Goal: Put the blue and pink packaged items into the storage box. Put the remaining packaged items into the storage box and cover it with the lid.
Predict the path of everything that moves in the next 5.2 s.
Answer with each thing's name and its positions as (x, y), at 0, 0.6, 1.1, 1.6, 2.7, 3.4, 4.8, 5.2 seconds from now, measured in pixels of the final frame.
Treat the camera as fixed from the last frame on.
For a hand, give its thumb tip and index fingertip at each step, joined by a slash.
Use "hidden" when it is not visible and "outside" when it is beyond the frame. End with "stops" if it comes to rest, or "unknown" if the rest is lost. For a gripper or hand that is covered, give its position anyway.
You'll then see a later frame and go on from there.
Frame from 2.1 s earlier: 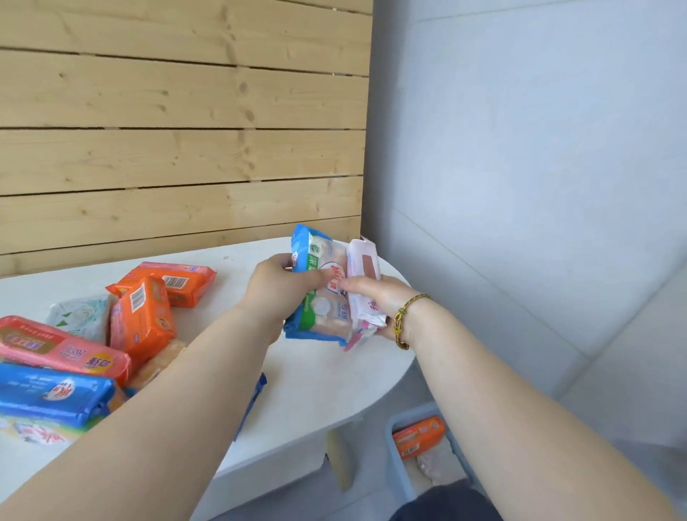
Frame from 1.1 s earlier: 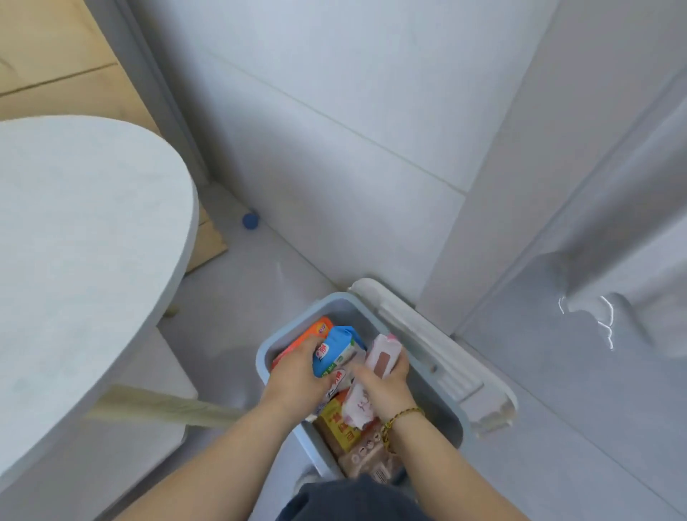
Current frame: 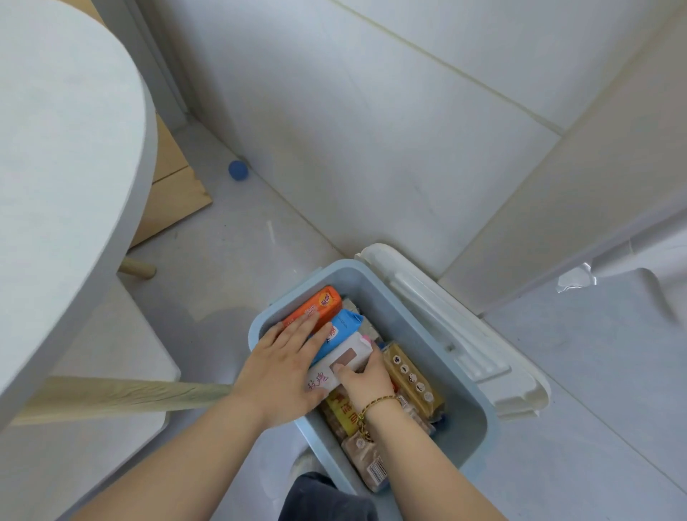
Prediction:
blue and yellow soap pack: outside outside outside outside outside outside (402, 264) (394, 373)
left hand: (333, 373)/(332, 312) (330, 365)/(330, 309) (327, 371)/(321, 311) (252, 405)/(287, 337) unknown
right hand: (331, 366)/(355, 338) (325, 366)/(361, 326) (341, 360)/(370, 324) (370, 298)/(349, 301) unknown

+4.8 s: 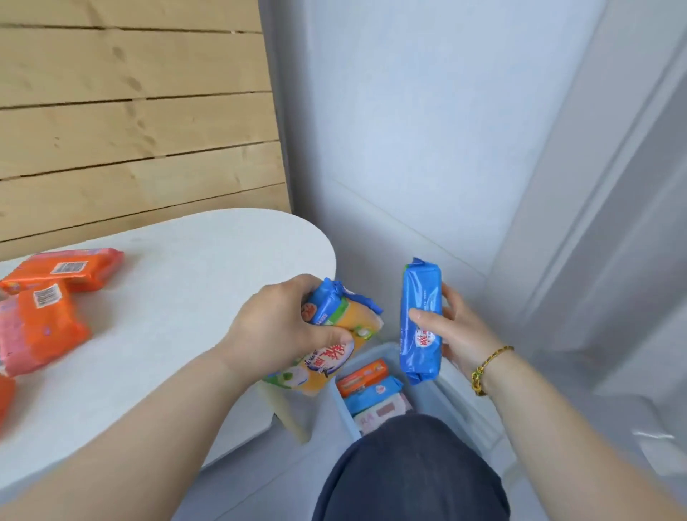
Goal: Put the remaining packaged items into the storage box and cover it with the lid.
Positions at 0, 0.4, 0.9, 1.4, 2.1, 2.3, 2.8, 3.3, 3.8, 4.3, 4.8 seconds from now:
blue and yellow soap pack: (324, 338) (384, 372) (379, 383) (409, 413) (413, 431) (412, 437) (406, 438) stops
blue and yellow soap pack: (421, 320) (425, 417) (390, 430) (394, 426) (399, 421) stops
pink and orange soap pack: (5, 397) (5, 397) (5, 397) (5, 397) (5, 397) (5, 397) (5, 397) (5, 397) outside (44, 407) (28, 401)
left hand: (347, 334)/(332, 299) (398, 371)/(384, 352) (388, 387)/(379, 368) (423, 420)/(407, 401) (422, 446)/(408, 393) (421, 451)/(409, 400) (391, 424)/(393, 392) (300, 318)/(313, 310) outside outside outside
right hand: (402, 314)/(421, 280) (417, 406)/(450, 392) (386, 425)/(419, 423) (411, 401)/(408, 420) (421, 415)/(423, 411) (412, 429)/(419, 414) (418, 405)/(413, 402) (379, 307)/(369, 311) (85, 316)/(111, 281) outside/(48, 273) (23, 343)/(53, 271)

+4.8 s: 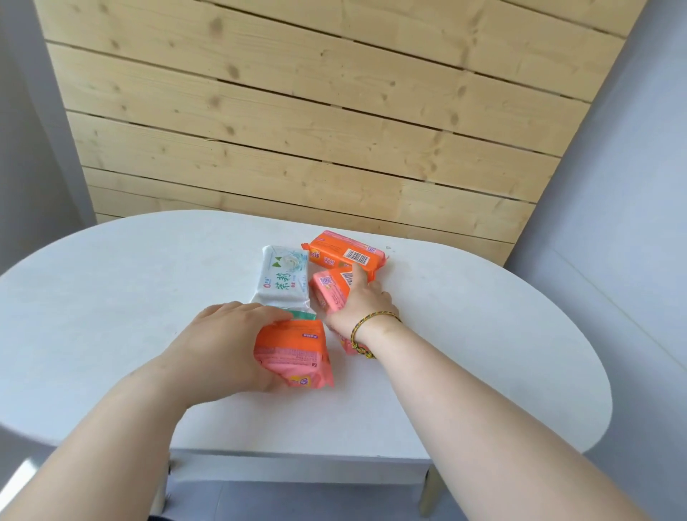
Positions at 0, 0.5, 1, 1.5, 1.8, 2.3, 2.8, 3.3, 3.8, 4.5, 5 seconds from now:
pink and orange soap pack: (288, 352) (472, 404) outside outside outside outside outside outside outside outside outside
pink and orange soap pack: (337, 298) (510, 324) outside outside outside outside outside outside stops
left hand: (296, 369)/(304, 300) (488, 429)/(472, 341) outside outside/(612, 508) outside outside outside outside outside outside (392, 314)/(402, 312)
right hand: (323, 312)/(354, 259) (487, 333)/(523, 272) outside outside outside outside outside outside outside outside (528, 383)/(544, 391)

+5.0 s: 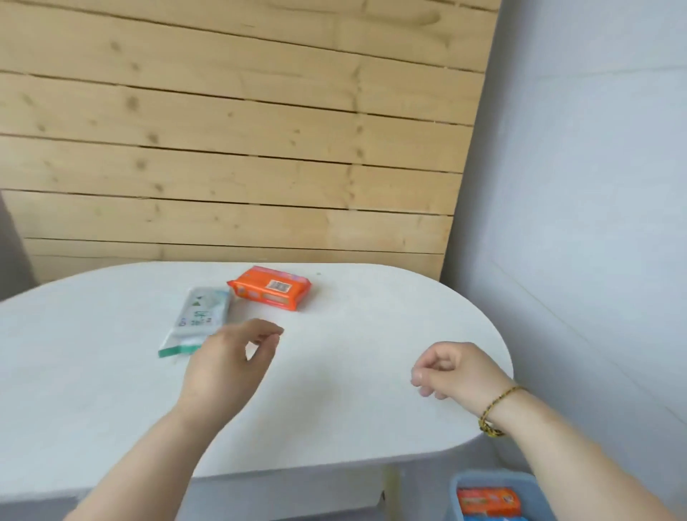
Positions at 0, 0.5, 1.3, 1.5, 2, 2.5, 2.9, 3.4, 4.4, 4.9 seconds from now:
orange soap pack: (270, 288) (270, 288) (276, 293) (304, 280) (540, 351) outside (544, 520) outside outside outside
white and green soap pack: (198, 320) (197, 302) (202, 298) (217, 297) (457, 359) (570, 486) (505, 509) outside outside outside
left hand: (273, 331)/(284, 329) (240, 316)/(184, 284) (214, 318)/(178, 272) (229, 304)/(191, 271) (445, 369)/(414, 301) (552, 517)/(545, 437) outside/(494, 471) outside/(480, 482) outside/(496, 520) outside
right hand: (412, 377)/(417, 381) (268, 312)/(282, 260) (263, 302)/(279, 272) (284, 283)/(300, 264) (510, 352)/(502, 333) outside/(583, 520) outside/(550, 498) outside/(532, 506) outside outside

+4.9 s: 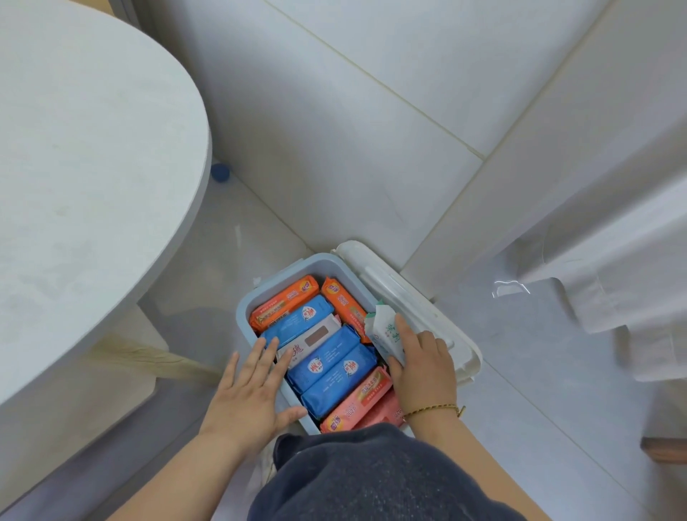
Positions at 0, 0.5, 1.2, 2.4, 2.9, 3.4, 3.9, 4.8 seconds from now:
white and green soap pack: (389, 335) (409, 339) (418, 344) (385, 347) (392, 354) (392, 354) hidden hidden
white storage box lid: (410, 303) (410, 303) (410, 303) (410, 303) (410, 303) (382, 300) (348, 359) (341, 360)
left hand: (301, 413)/(291, 334) (366, 349)/(372, 314) (368, 320)/(372, 274) (360, 361)/(384, 334) (331, 363)/(328, 313) (290, 369)/(270, 322) (299, 368)/(261, 339) (319, 407)/(307, 347)
right hand: (387, 345)/(396, 304) (406, 350)/(415, 314) (410, 357)/(418, 324) (368, 398)/(383, 365) (448, 346)/(470, 320) (441, 367)/(435, 344) (344, 447)/(343, 434) (379, 424)/(388, 425)

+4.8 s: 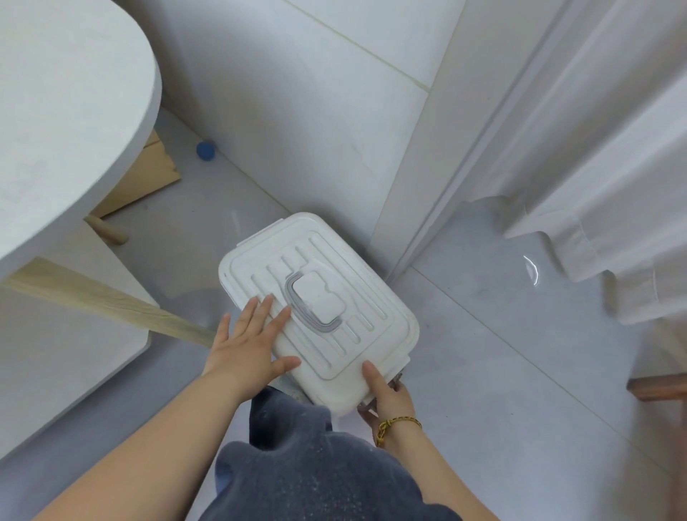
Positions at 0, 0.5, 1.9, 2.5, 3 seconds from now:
left hand: (299, 349)/(286, 297) (298, 350)/(284, 297) (260, 237)/(268, 254) (260, 239)/(252, 227) (257, 236)/(249, 224)
right hand: (357, 364)/(369, 369) (370, 360)/(398, 363) (303, 318)/(317, 302) (305, 322)/(320, 299) (306, 323)/(320, 302)

